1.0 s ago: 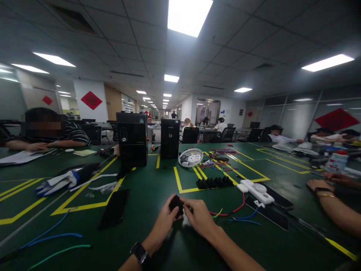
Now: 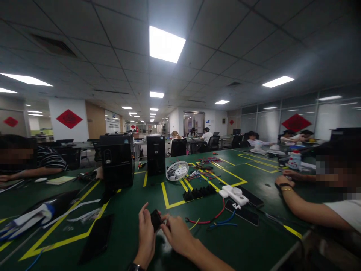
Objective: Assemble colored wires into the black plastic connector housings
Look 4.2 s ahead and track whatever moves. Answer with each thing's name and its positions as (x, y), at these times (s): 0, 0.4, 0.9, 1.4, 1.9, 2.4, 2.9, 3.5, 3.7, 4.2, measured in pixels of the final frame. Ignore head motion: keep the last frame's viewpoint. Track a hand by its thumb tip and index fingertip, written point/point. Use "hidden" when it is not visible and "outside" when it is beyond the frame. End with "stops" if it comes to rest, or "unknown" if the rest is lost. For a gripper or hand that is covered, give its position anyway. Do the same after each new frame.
black plastic connector housing: (156, 219) (155, 220) (151, 227) (145, 234) (156, 204) (155, 207) stops
black plastic connector housing: (187, 196) (187, 196) (187, 196) (187, 196) (187, 196) (186, 196) (172, 197) (156, 229) (157, 228) (161, 227)
yellow-green wire: (191, 228) (191, 230) (153, 225) (95, 270) stops
red wire: (213, 219) (213, 219) (213, 219) (213, 219) (213, 219) (213, 219) (213, 219) (215, 211) (213, 211) (195, 213)
right hand: (163, 225)/(159, 220) (164, 226)/(163, 227) (126, 222)/(125, 225) (127, 252)/(126, 228) (156, 208)/(154, 195) (184, 198)/(183, 193) (170, 205)/(173, 198) (192, 222)/(191, 221) (189, 221)/(187, 219) (171, 217)/(170, 218)

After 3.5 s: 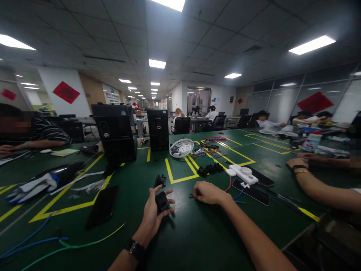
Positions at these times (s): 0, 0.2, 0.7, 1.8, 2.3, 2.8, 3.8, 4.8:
black plastic connector housing: (162, 202) (163, 201) (167, 200) (172, 200) (171, 206) (166, 201) (157, 194) (170, 181)
red wire: (227, 190) (225, 190) (206, 192) (207, 195) (211, 195) (218, 197) (42, 238) (42, 238)
left hand: (156, 188)/(162, 185) (158, 188)/(164, 187) (162, 189)/(168, 188) (167, 190)/(172, 189) (170, 194)/(173, 195) (166, 191)/(169, 192) (158, 189)/(167, 188) (177, 191)/(178, 197)
right hand: (200, 198)/(198, 197) (197, 197)/(194, 195) (179, 193)/(177, 194) (177, 196)/(173, 195) (177, 201)/(174, 204) (179, 199)/(178, 199) (144, 206)/(143, 188) (193, 174)/(194, 170)

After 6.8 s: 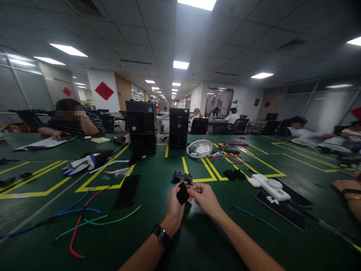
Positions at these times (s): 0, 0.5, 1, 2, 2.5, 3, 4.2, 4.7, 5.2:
black plastic connector housing: (182, 194) (181, 192) (184, 195) (178, 193) (151, 187) (179, 194) (198, 180) stops
black plastic connector housing: (230, 175) (230, 175) (230, 175) (230, 175) (230, 175) (230, 175) (224, 178) (222, 179) (190, 200)
blue wire: (190, 190) (192, 190) (196, 191) (195, 194) (200, 194) hidden (68, 227) stops
left hand: (180, 187)/(186, 182) (180, 188)/(185, 183) (183, 189)/(187, 184) (176, 186)/(180, 184) (155, 182)/(157, 177) (177, 187)/(187, 191) (193, 188)/(194, 187) (195, 191)/(195, 189) (189, 189)/(192, 187)
right hand: (188, 189)/(190, 193) (189, 189)/(192, 193) (189, 192)/(192, 196) (188, 195)/(188, 200) (191, 190)/(193, 193) (169, 200)/(170, 183) (223, 176)/(223, 173) (221, 183)/(221, 175) (197, 202)/(194, 185)

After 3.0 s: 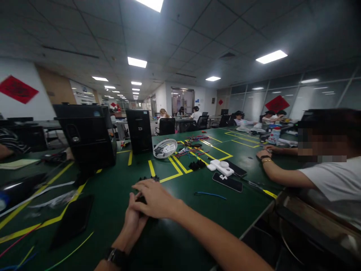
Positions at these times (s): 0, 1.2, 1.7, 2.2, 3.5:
black plastic connector housing: (140, 199) (162, 179) stops
black plastic connector housing: (193, 166) (189, 170) (186, 172) (155, 202) (145, 197)
blue wire: (211, 194) (211, 194) (211, 194) (211, 194) (151, 191)
left hand: (139, 194)/(151, 194) (154, 189)/(157, 188) (157, 191)/(159, 189) (151, 191)/(155, 189) (139, 190)/(144, 186)
right hand: (125, 210)/(126, 192) (186, 169)/(186, 167) (185, 176)/(184, 168) (157, 201)/(154, 185) (149, 193)/(148, 193)

